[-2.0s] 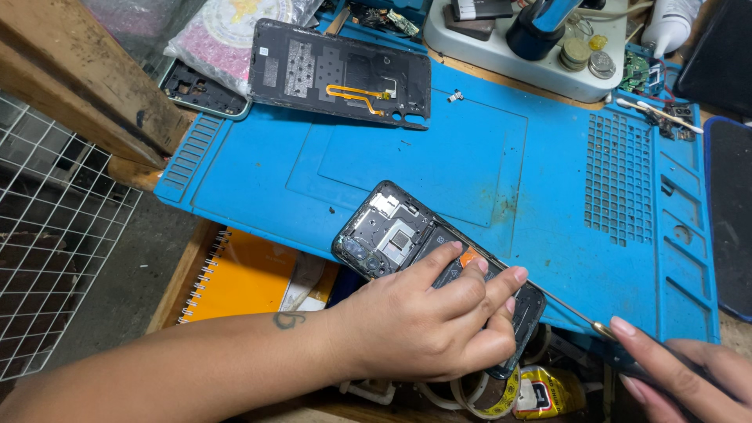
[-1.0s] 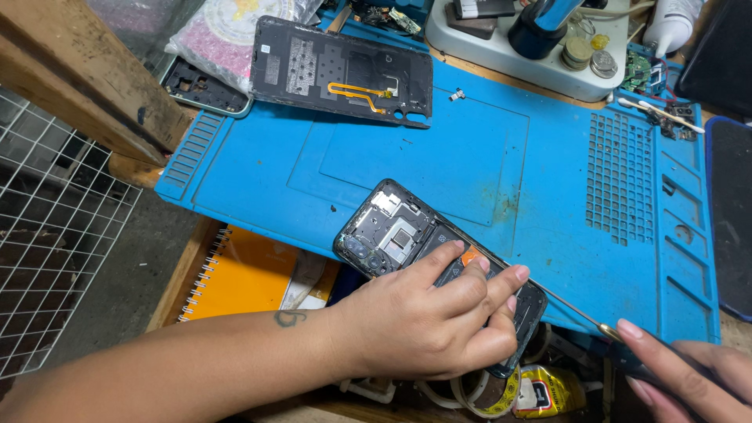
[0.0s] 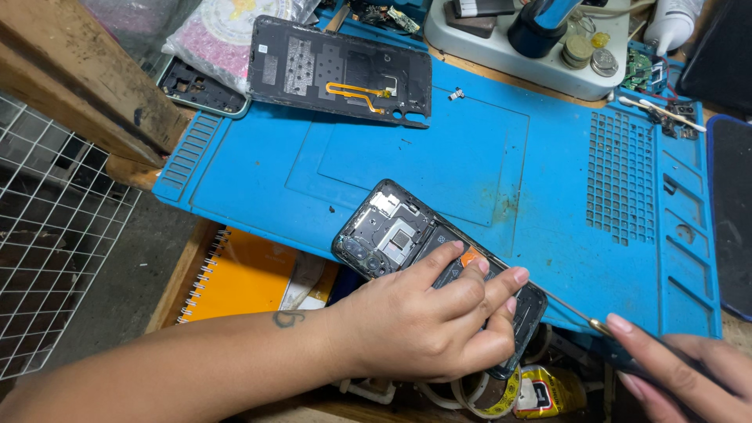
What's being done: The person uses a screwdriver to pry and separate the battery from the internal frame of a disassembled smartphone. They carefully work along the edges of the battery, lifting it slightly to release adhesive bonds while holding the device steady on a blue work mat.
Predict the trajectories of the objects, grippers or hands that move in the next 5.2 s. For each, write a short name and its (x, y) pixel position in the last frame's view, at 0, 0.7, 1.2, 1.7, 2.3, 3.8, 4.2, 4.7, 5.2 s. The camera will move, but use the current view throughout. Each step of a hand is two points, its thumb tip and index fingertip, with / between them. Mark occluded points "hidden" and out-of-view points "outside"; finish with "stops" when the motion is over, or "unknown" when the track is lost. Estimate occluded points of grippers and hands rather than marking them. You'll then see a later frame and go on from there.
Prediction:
screwdriver with dark handle and brass collar: (599, 327) (600, 327) (594, 323) (589, 323) (587, 322) (584, 317) (580, 315) (582, 317) (590, 322)
right hand: (622, 375)/(613, 330) (624, 374)/(615, 330) (619, 375)/(612, 328) (615, 375)/(608, 328) (614, 376)/(608, 327) (611, 370)/(606, 321) (608, 369)/(602, 316) (608, 370)/(603, 322) (614, 373)/(608, 326)

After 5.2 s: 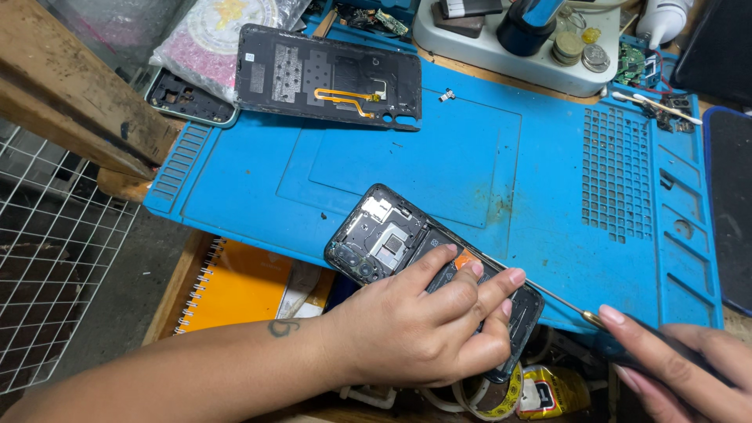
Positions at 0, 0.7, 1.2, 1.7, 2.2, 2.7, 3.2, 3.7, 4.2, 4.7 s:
screwdriver with dark handle and brass collar: (593, 318) (586, 312) (586, 313) (595, 320) (588, 314) (581, 309) (577, 309) (574, 308) stops
right hand: (619, 370)/(611, 323) (615, 366)/(605, 315) (616, 367)/(608, 316) (623, 370)/(614, 322) (618, 364)/(607, 319) (610, 363)/(601, 310) (605, 362)/(597, 313) (602, 362)/(590, 311) stops

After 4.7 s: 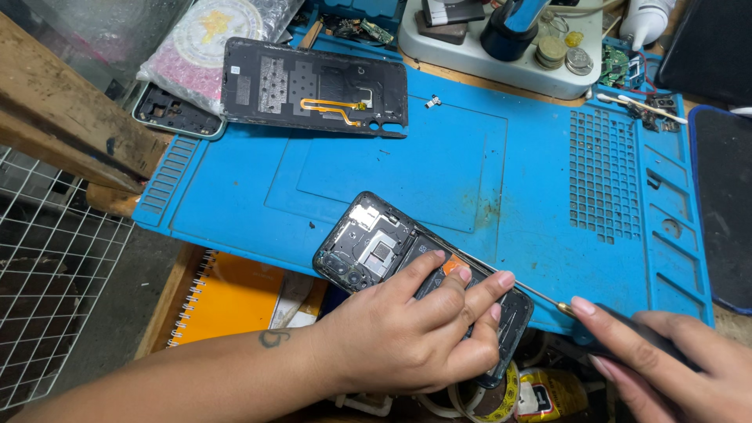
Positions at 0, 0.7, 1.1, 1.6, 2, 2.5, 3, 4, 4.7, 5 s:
screwdriver with dark handle and brass collar: (568, 309) (575, 314) (581, 320) (589, 323) (582, 319) (569, 308) (565, 303) (614, 328) (601, 328) (597, 329)
opened smartphone with exposed battery: (423, 288) (423, 288) (424, 287) (424, 288) (424, 288) (424, 288) (426, 287) (443, 289) (443, 285) (445, 283)
right hand: (600, 362)/(586, 313) (607, 369)/(595, 318) (611, 374)/(600, 324) (617, 374)/(606, 328) (606, 373)/(595, 323) (601, 362)/(585, 309) (601, 354)/(580, 306) (629, 371)/(631, 314) (620, 370)/(625, 322) (619, 367)/(621, 317)

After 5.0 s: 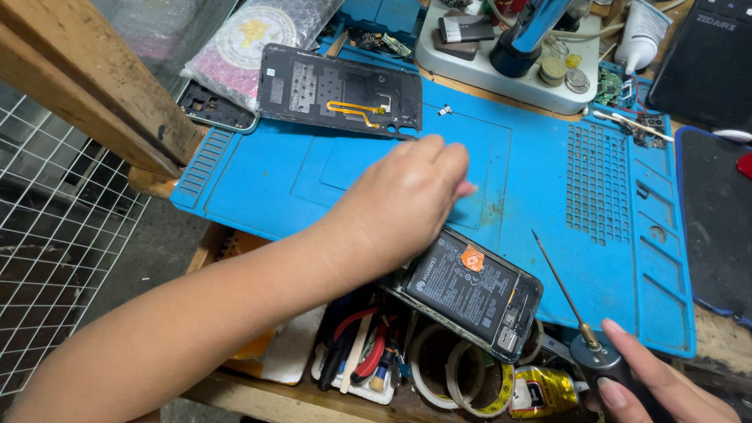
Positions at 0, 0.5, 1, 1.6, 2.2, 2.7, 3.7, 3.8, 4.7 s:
screwdriver with dark handle and brass collar: (589, 336) (588, 322) (577, 307) (590, 303) (588, 304) (587, 304) (583, 302) (582, 302) (596, 303)
opened smartphone with exposed battery: (447, 280) (449, 280) (454, 284) (462, 285) stops
left hand: (474, 194)/(448, 182) (457, 365)/(453, 273) (468, 316)/(474, 263) (484, 302)/(472, 275) (482, 297)/(470, 279) (479, 298)/(470, 280) (482, 307)/(471, 285) (481, 306)/(470, 285) (488, 306)/(474, 288)
right hand: (608, 373)/(611, 326) (610, 367)/(606, 319) (604, 353)/(592, 312) (618, 346)/(605, 305) (615, 347)/(604, 306) (616, 348)/(602, 304) (611, 349)/(597, 304) (610, 350)/(596, 305) (621, 348)/(605, 303)

